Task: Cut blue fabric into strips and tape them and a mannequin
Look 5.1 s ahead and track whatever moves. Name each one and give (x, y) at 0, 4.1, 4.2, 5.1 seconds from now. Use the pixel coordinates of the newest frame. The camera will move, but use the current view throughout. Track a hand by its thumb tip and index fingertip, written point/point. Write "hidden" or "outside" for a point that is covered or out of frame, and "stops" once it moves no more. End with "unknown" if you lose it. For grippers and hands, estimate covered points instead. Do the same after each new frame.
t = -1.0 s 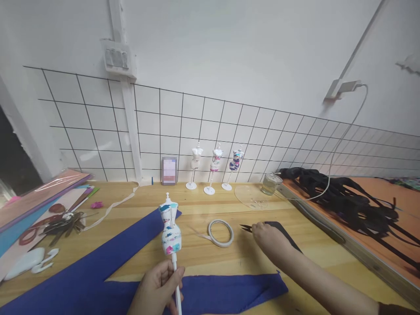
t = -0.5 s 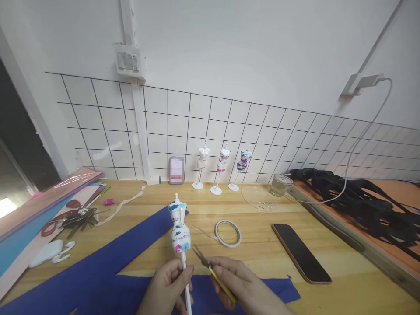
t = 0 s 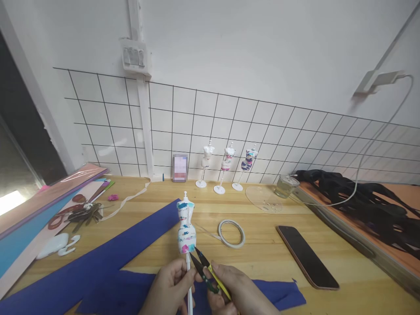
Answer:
yellow and black thread snips: (211, 276) (207, 271) (205, 280) (220, 240)
right hand: (209, 258)/(200, 282) (207, 282)/(199, 276) (209, 288)/(199, 277) (226, 250)/(221, 238)

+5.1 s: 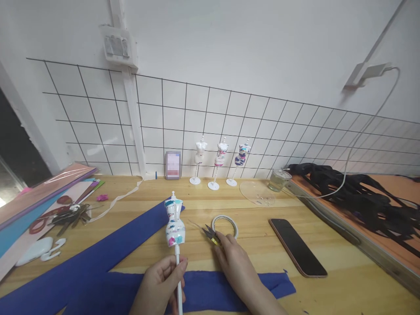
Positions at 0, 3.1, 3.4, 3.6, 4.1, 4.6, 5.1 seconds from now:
small white mannequin with colorful fabric remnants: (175, 227) (201, 240) (202, 239) (197, 236) (181, 224) (183, 225) (187, 229)
yellow and black thread snips: (213, 236) (219, 243) stops
pink fabric scrap with tape: (171, 242) (191, 289) (207, 271) (203, 264) (213, 288) (191, 282) (195, 291)
left hand: (189, 258)/(186, 274) (193, 280)/(183, 304) (192, 270)/(196, 298) (191, 272)/(188, 298) (183, 257)/(179, 279) (186, 262)/(191, 267) (196, 270)/(188, 287)
right hand: (218, 245)/(214, 234) (194, 302)/(193, 304) (214, 261)/(213, 285) (205, 264)/(212, 282) (221, 284)/(227, 308) (193, 290)/(188, 295) (192, 278)/(192, 295)

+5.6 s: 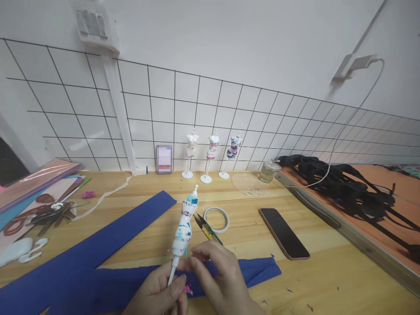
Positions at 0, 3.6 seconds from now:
right hand: (195, 260)/(191, 258) (200, 266)/(196, 277)

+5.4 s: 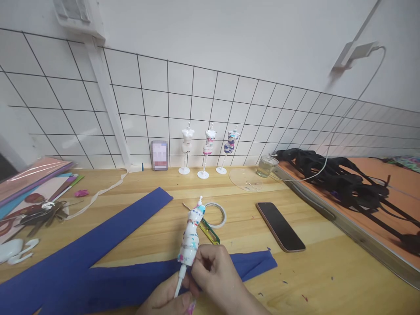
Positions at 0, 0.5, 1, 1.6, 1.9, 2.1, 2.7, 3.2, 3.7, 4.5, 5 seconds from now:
small white mannequin with colorful fabric remnants: hidden (191, 234) (179, 248) (175, 246) (175, 249) (173, 249) (171, 247) (172, 250) stops
right hand: (195, 267)/(191, 282) (203, 258)/(209, 270) (188, 281)/(186, 287) (186, 278)/(185, 285) (187, 279)/(184, 288) (189, 279)/(189, 289) (183, 269)/(186, 281) (186, 270)/(194, 287) (182, 274)/(193, 287) (192, 254)/(195, 285) (189, 267)/(192, 287)

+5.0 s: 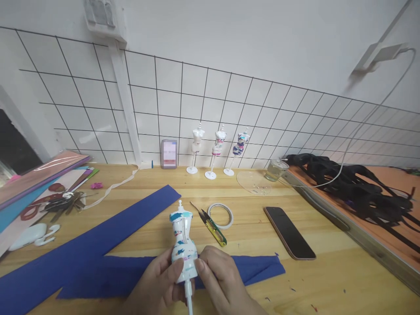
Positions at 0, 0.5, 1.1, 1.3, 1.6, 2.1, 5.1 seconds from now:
small white mannequin with colorful fabric remnants: (184, 247) (176, 248) (180, 248) (190, 243) (194, 239) (194, 238) hidden
teal and pink fabric scrap with tape: (196, 265) (200, 263) (201, 263) (211, 264) (204, 271) (206, 253) (187, 260)
left hand: (185, 257)/(190, 261) (176, 259)/(186, 248) (176, 262)/(187, 258) (183, 257)/(190, 254) (199, 272)/(205, 251) (197, 267)/(199, 255) unknown
right hand: (199, 262)/(201, 282) (205, 248)/(198, 274) (196, 274)/(198, 277) (198, 268)/(200, 278) (198, 270)/(196, 276) (200, 253)/(201, 265) (193, 252)/(194, 271)

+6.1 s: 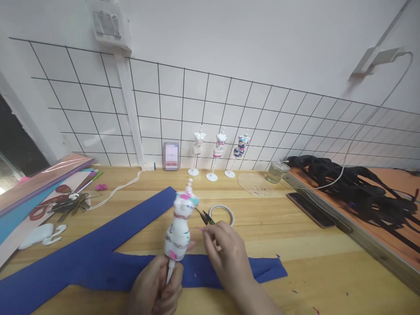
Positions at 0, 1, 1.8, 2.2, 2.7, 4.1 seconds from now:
small white mannequin with colorful fabric remnants: (179, 228) (166, 219) (190, 227) (185, 224) (188, 227) (186, 229)
left hand: (176, 252)/(178, 279) (181, 244)/(184, 238) (190, 255)/(190, 264) (189, 252)/(187, 265) (190, 259)/(193, 265) (194, 260)/(195, 279)
right hand: (206, 236)/(200, 238) (197, 252)/(189, 246) (196, 246)/(194, 256) (193, 252)/(191, 256) (197, 247)/(195, 257) (187, 261)/(190, 265)

